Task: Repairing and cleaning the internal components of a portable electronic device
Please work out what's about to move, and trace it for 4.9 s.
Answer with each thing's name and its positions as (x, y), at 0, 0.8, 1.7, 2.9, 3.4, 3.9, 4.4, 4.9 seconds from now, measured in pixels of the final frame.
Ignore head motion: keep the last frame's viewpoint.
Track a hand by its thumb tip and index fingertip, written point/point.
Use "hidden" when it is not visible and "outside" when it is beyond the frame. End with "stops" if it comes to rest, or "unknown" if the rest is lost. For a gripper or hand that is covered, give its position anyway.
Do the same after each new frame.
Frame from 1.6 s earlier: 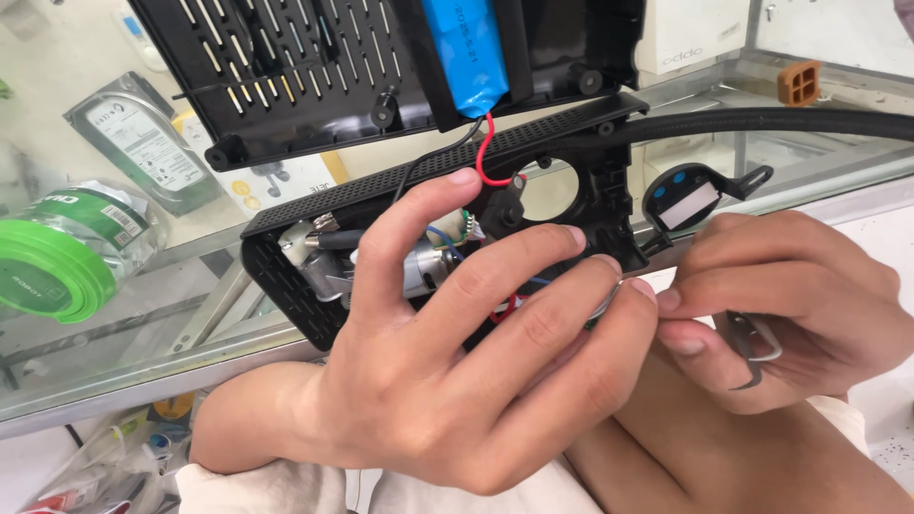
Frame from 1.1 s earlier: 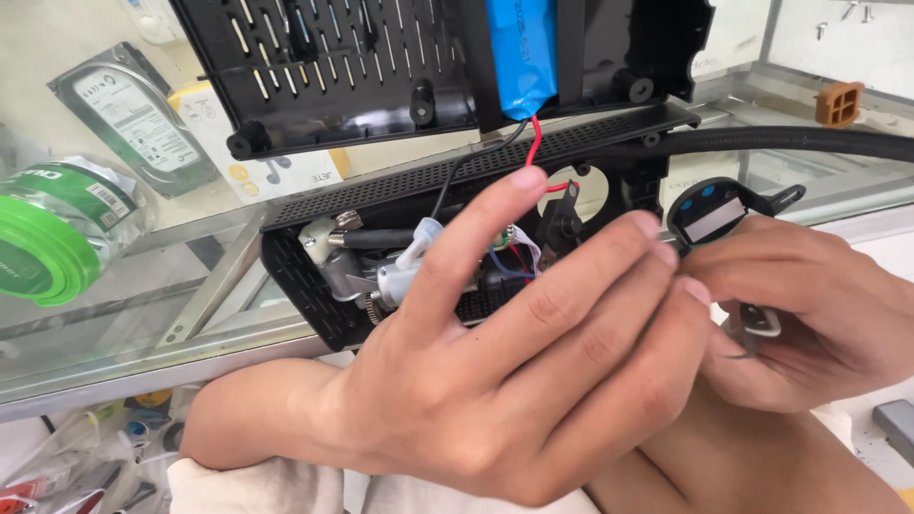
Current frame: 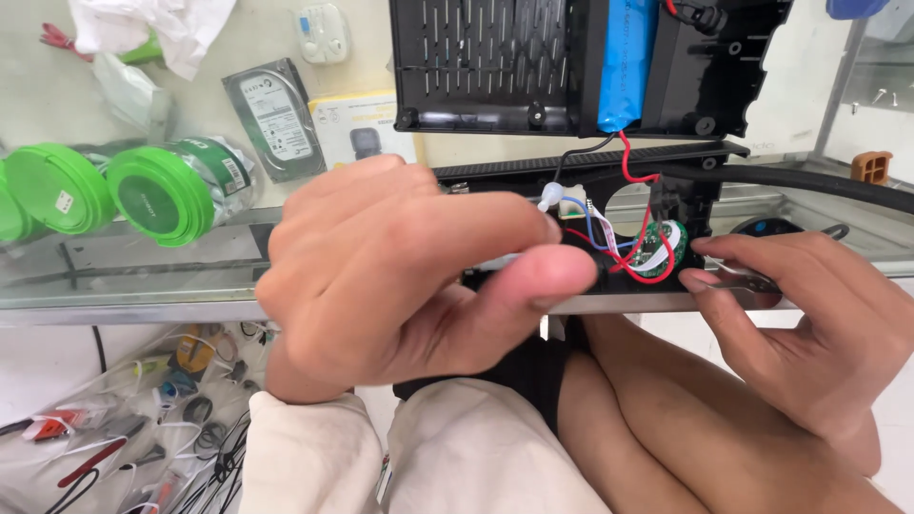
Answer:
small metal clipper tool: (743, 278) (578, 333) (584, 297) outside (751, 367) (754, 362) stops
left hand: (561, 260)/(529, 224) (432, 236)/(429, 226) (412, 214)/(413, 235) (319, 109)/(275, 147) (370, 226)/(355, 181) (424, 241)/(382, 171) (417, 230)/(385, 181) (397, 225)/(382, 194)
right hand: (697, 250)/(708, 246) (528, 271)/(534, 236) (592, 255)/(578, 225) outside (777, 313)/(827, 273) (782, 302)/(815, 270) (775, 297)/(806, 263) (779, 292)/(799, 255)

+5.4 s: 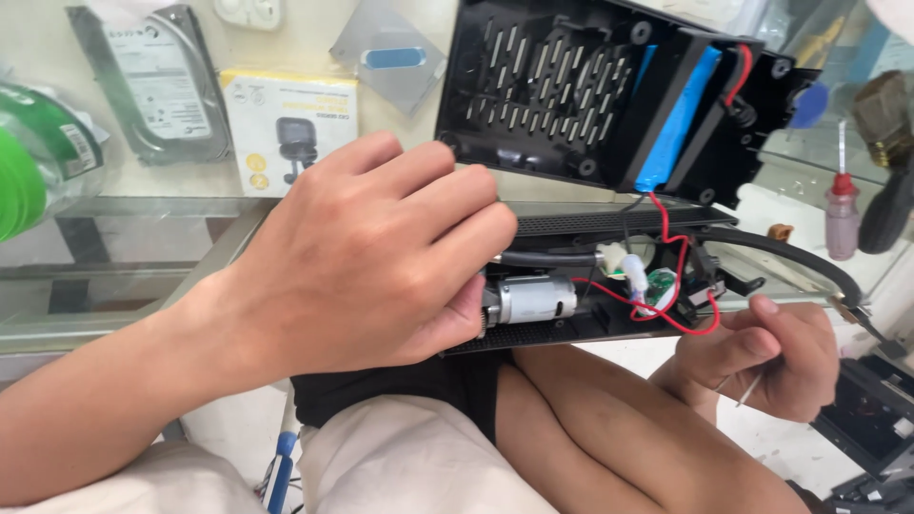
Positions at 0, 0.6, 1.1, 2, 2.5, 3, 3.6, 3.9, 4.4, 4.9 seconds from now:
small metal clipper tool: (750, 387) (756, 378) (775, 391) (811, 390) (810, 378) (804, 377) (814, 382) (818, 380) (804, 373) (799, 376)
left hand: (463, 244)/(447, 250) (538, 249)/(507, 212) (394, 421)/(377, 408) outside (348, 488)/(396, 449) (375, 451)/(390, 437) (341, 443)/(353, 442) (414, 415)/(423, 409) (427, 397)/(457, 401) (413, 429)/(414, 421)
right hand: (778, 337)/(763, 304) (777, 325)/(764, 293) (790, 340)/(773, 298) (849, 351)/(810, 315) (845, 333)/(806, 308) (843, 331)/(800, 307) (864, 340)/(813, 309) (860, 336)/(806, 308) (845, 329)/(795, 311) (847, 331)/(791, 312)

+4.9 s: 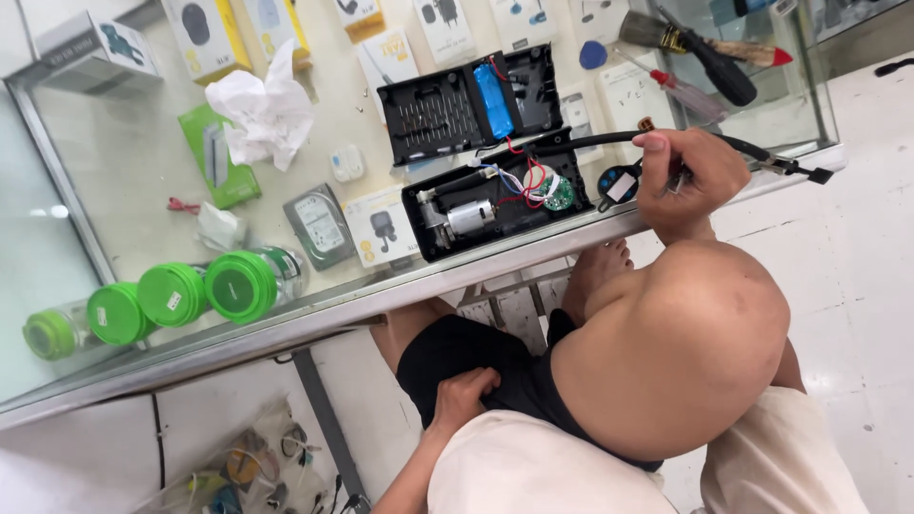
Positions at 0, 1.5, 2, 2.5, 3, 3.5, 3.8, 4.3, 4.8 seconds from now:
small metal clipper tool: (677, 181) hidden hidden (634, 175) (628, 172) (611, 169) (611, 165) (621, 172) (624, 170)
black casing cover with blue battery: (471, 106) (475, 94) (471, 96) (470, 93) (471, 82) (466, 92) (465, 87) (465, 87) (458, 83)
black barrel power jack: (528, 88) (528, 88) (528, 88) (528, 88) (528, 88) (522, 87) (518, 86) (500, 83) (475, 33)
left hand: (497, 397)/(494, 388) (484, 121)/(464, 42) (477, 132)/(456, 49) (483, 132)/(458, 44) (476, 102)/(463, 35) (527, 80)/(514, 41) (499, 64)/(494, 54) (470, 53)/(478, 48) (450, 17)/(463, 7)
right hand: (663, 130)/(641, 143) (635, 154)/(622, 144) (625, 179)/(629, 154) (648, 168)/(630, 150) (643, 157)/(630, 154) (617, 155)/(613, 152) (615, 158)/(613, 149) (626, 161)/(623, 156) (627, 162)/(625, 155)

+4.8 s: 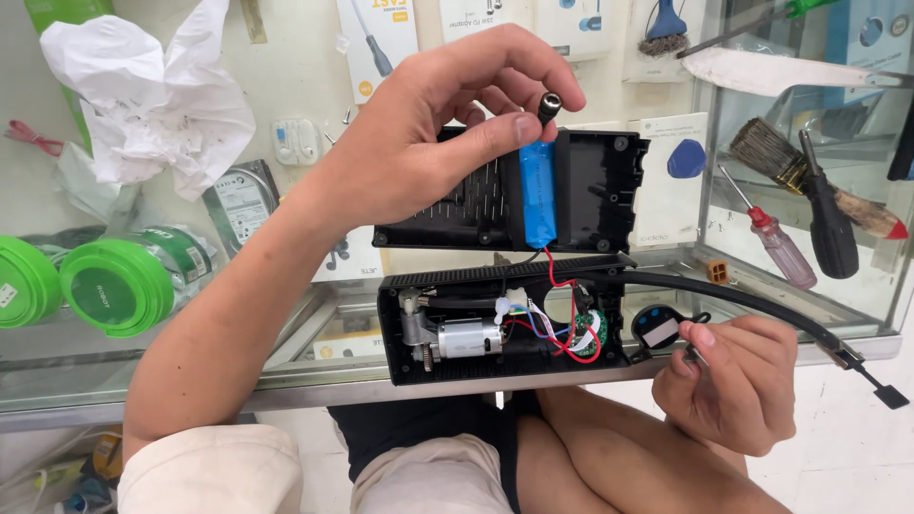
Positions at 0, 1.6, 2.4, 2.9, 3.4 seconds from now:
small metal clipper tool: (691, 356) (702, 369) (703, 378) (713, 385) (689, 363)
black barrel power jack: (548, 107) (599, 177) stops
right hand: (699, 348)/(697, 335) (702, 348)/(696, 344) (707, 354)/(701, 353) (715, 358)/(713, 358) (696, 348)/(692, 344)

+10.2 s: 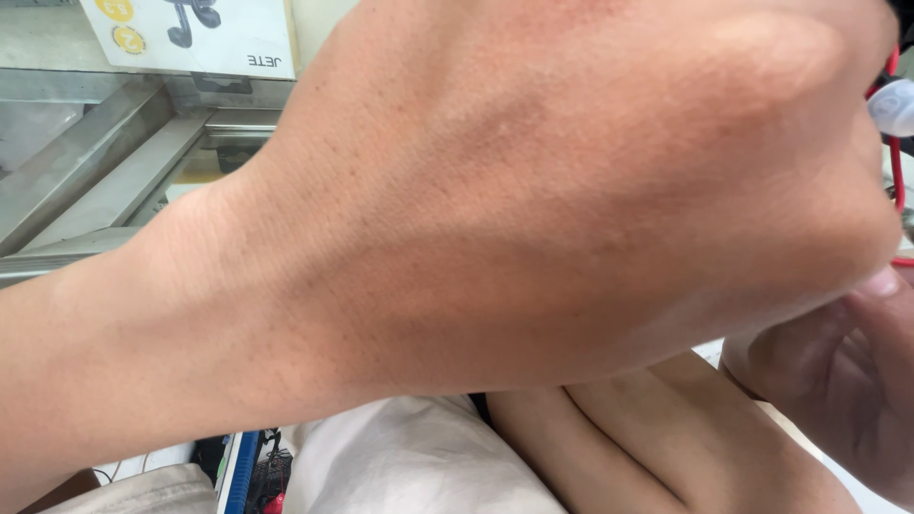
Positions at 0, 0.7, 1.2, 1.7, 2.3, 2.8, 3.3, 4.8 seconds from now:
small metal clipper tool: hidden hidden hidden hidden (767, 246) (756, 251) (775, 277) (763, 254)

